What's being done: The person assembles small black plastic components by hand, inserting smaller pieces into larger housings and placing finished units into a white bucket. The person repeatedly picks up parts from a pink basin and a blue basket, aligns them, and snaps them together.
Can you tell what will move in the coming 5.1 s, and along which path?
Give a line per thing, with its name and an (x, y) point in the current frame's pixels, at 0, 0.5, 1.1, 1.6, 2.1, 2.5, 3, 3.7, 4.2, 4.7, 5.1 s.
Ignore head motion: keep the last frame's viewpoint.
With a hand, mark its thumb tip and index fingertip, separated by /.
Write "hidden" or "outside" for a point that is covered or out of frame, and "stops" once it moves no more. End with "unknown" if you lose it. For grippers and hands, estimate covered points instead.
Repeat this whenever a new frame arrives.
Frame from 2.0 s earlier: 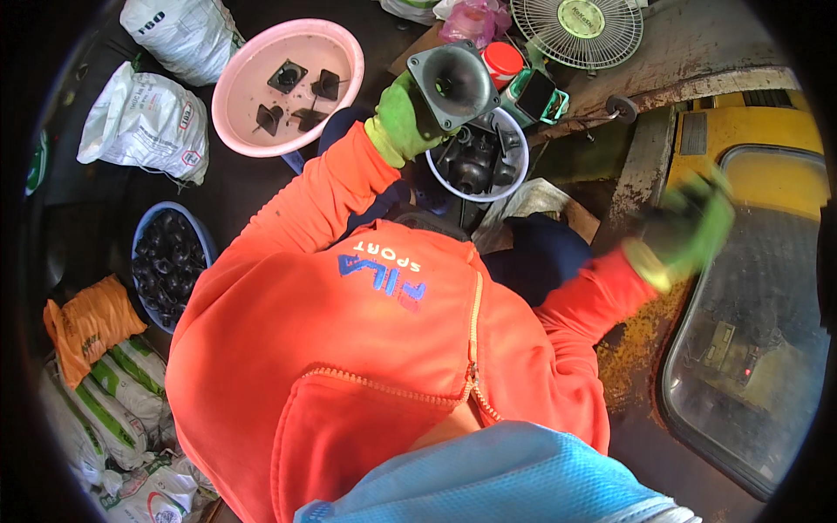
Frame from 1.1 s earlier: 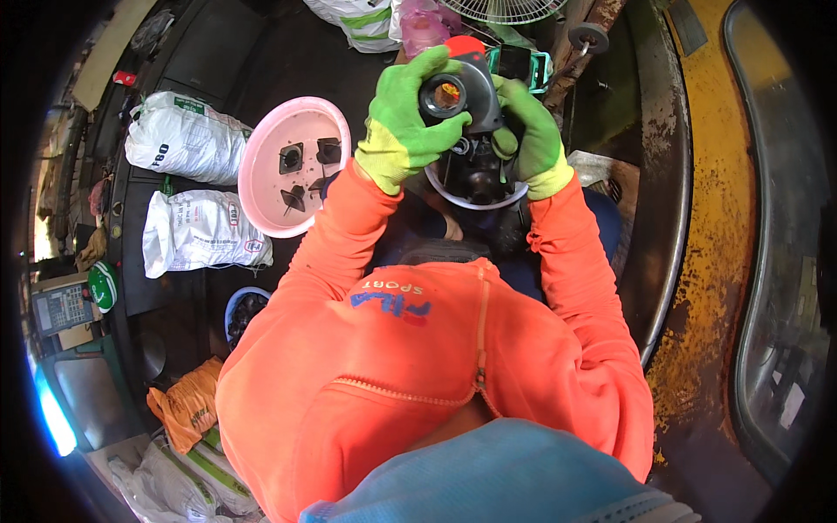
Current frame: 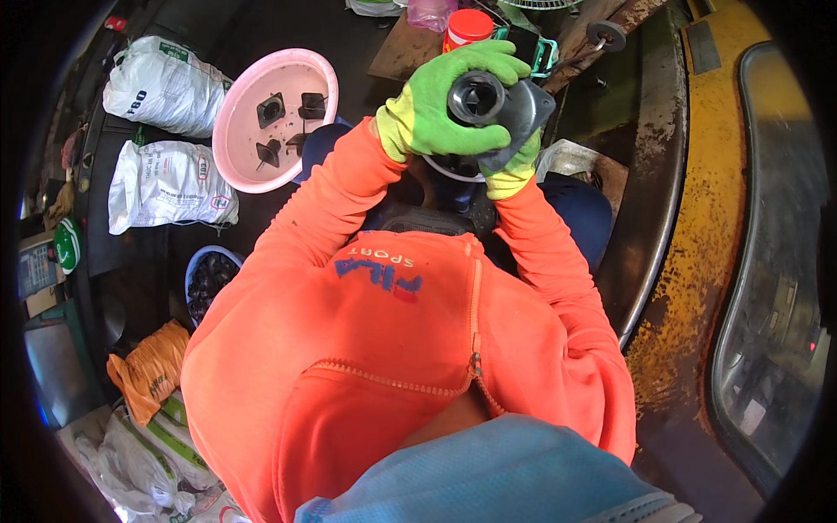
black plastic horn housing: (497, 112) (492, 122) (483, 123) (468, 133) (490, 129) (475, 143) (486, 138) (464, 187) (419, 55) (443, 98) (422, 109)
small black-handled trimming knife: hidden hidden hidden hidden hidden hidden hidden hidden (518, 115) (503, 93) (470, 103)
left hand: (495, 135)/(513, 78) (497, 142)/(514, 100) (484, 151)/(506, 112) (456, 166)/(493, 134) (490, 154)/(514, 112) (468, 173)/(505, 140) (484, 158)/(512, 124) (444, 210)/(503, 181) (454, 62)/(453, 40) (404, 58)/(460, 62) (406, 70)/(445, 74)
right hand: (518, 111)/(494, 70) (450, 136)/(460, 88) (455, 154)/(458, 103) (454, 157)/(447, 112) (446, 146)/(464, 95) (445, 182)/(446, 123) (446, 146)/(463, 98) (472, 189)/(439, 194) (537, 86)/(496, 82) (487, 89)/(485, 77) (474, 112)/(467, 93)

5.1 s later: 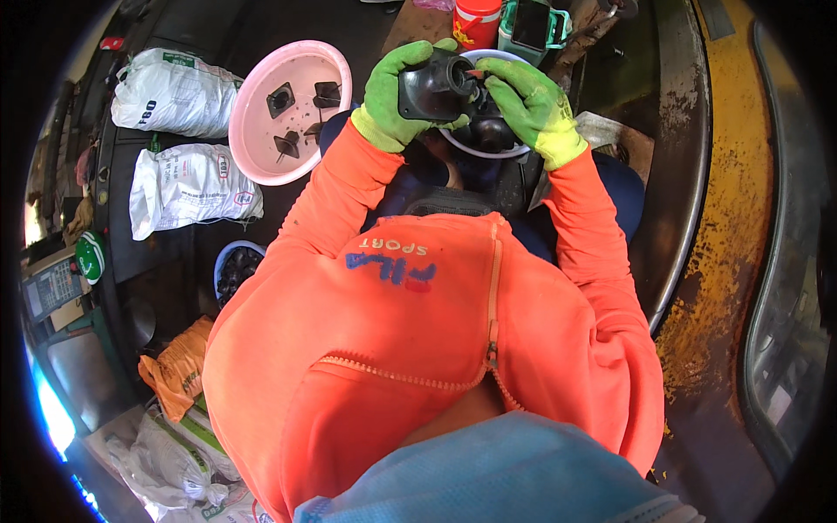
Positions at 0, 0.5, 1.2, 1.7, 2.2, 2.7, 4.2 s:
black plastic horn housing: (435, 86) (431, 69) (451, 37) (484, 70) (438, 70) (442, 58) (463, 50)
small black-handled trimming knife: (484, 76) (483, 75) (479, 92) (530, 66) (511, 67) (492, 68) (490, 95)
left hand: (414, 48)/(455, 49) (414, 49)/(451, 25) (458, 60)/outside (470, 109)/outside (421, 55)/(460, 33) (427, 62)/(459, 16) (474, 87)/outside
right hand: (489, 85)/(480, 66) (488, 89)/(480, 68) (491, 81)/(466, 80) (509, 68)/(496, 53) (501, 71)/(494, 50) (490, 83)/(483, 54) (498, 83)/(469, 97)

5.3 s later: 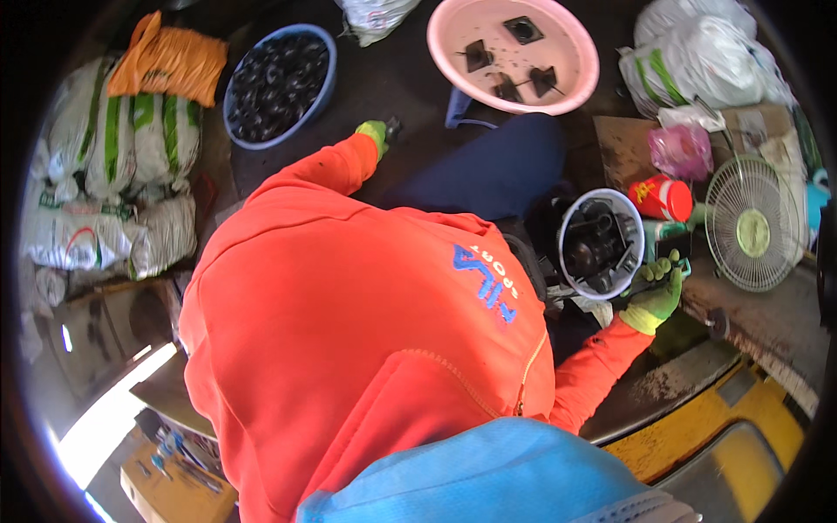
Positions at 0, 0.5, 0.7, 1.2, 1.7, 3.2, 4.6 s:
black plastic horn housing: (392, 129) (283, 92) hidden hidden hidden hidden hidden
black plastic horn housing: hidden hidden hidden hidden hidden (664, 281) (672, 296)
small black-handled trimming knife: (658, 280) (633, 291) (634, 287) (671, 310) (676, 312) hidden hidden
left hand: (390, 141)/(385, 138) (307, 105)/(297, 104) (336, 106)/(332, 105) (508, 92)/(513, 92) (597, 228)/(605, 207) (664, 313)/(689, 284) (664, 317)/(693, 303)
right hand: (677, 271)/(675, 253) (652, 274)/(647, 264) (654, 273)/(652, 261) (692, 307)/(692, 290) (690, 312)/(689, 298) (637, 255)/(666, 252) (649, 271)/(679, 266)

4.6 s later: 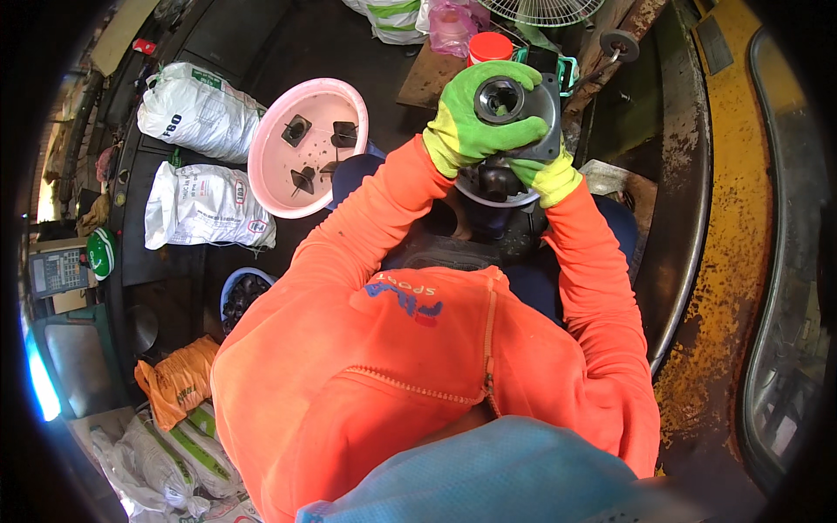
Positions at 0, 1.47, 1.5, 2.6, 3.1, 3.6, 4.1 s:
black plastic horn housing: (518, 112) (529, 117) (522, 120) (521, 116) (523, 126) (511, 128) (513, 131)
left hand: (536, 133)/(531, 86) (511, 137)/(523, 73) (517, 140)/(524, 81) (537, 129)/(530, 90) (542, 141)/(537, 101) (517, 158)/(537, 119) (530, 153)/(528, 105)
right hand: (482, 134)/(488, 92) (490, 135)/(500, 101) (486, 133)/(497, 100) (521, 119)/(512, 89) (491, 154)/(489, 116) (518, 138)/(497, 109) (488, 152)/(497, 105)

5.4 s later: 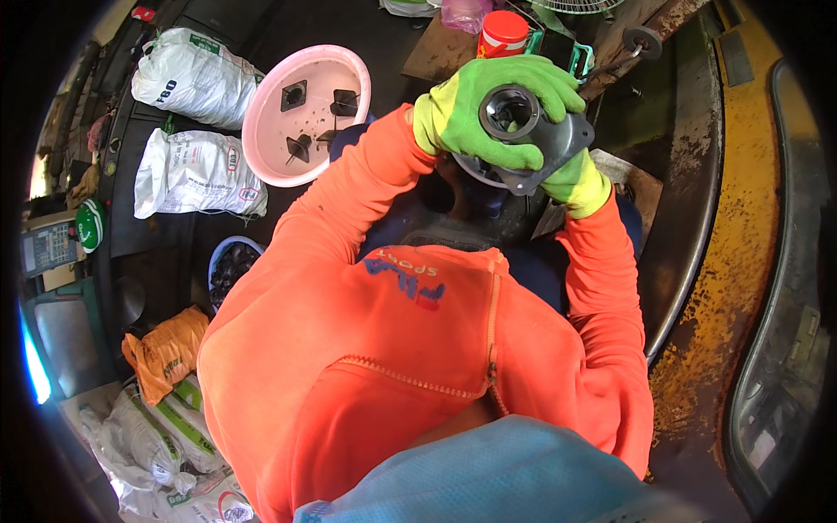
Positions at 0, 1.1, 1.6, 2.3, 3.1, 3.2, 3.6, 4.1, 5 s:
black plastic horn housing: (528, 131) (506, 77) (475, 100) (462, 95) (480, 66) (484, 70) (481, 79) (481, 123) (451, 81)
small black-handled trimming knife: hidden (551, 101) (550, 79) (511, 100) (507, 115) (509, 114) (535, 125) (519, 120) (497, 105)
left hand: (533, 161)/(561, 118) (521, 95)/(500, 38) (439, 58)/(491, 61) (445, 68)/(486, 48) (485, 87)/(481, 12) (491, 91)/(487, 20) (490, 104)/(476, 30) (457, 79)/(502, 78) (439, 93)/(465, 26)
right hand: (498, 161)/(500, 104) (552, 86)/(535, 72) (532, 82)/(534, 67) (514, 114)/(507, 93) (515, 109)/(487, 113) (520, 109)/(489, 116) (541, 95)/(507, 109) (518, 114)/(500, 93) (495, 120)/(492, 97)

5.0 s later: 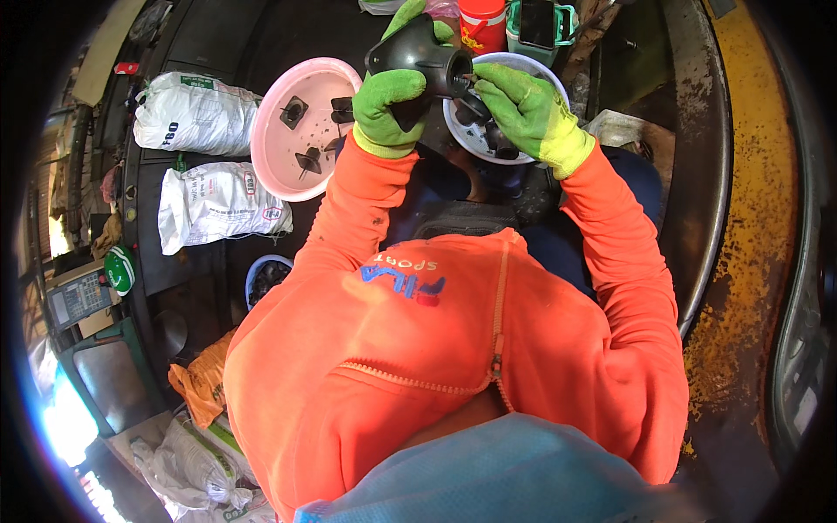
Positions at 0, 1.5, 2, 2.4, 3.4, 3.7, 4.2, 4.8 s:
black plastic horn housing: (421, 68) (379, 51) (299, 243) hidden hidden hidden hidden hidden
black plastic horn housing: hidden hidden hidden hidden (479, 91) (531, 83) (530, 70) (559, 68)
small black-handled trimming knife: (477, 81) (511, 53) (554, 88) (579, 120) (588, 81) (587, 91) (611, 87) hidden
left hand: (408, 82)/(422, 11) (326, 47)/(357, 19) (314, 248)/(303, 248) (319, 289)/(312, 293) (424, 122)/(430, 105) (535, 98)/(531, 75) (538, 83)/(529, 53) (574, 78)/(550, 35)
right hand: (478, 97)/(470, 74) (506, 56)/(508, 41) (533, 80)/(524, 67) (559, 108)/(550, 98) (591, 93)/(588, 71) (593, 104)/(589, 83) (609, 92)/(612, 84) (543, 74)/(542, 45)

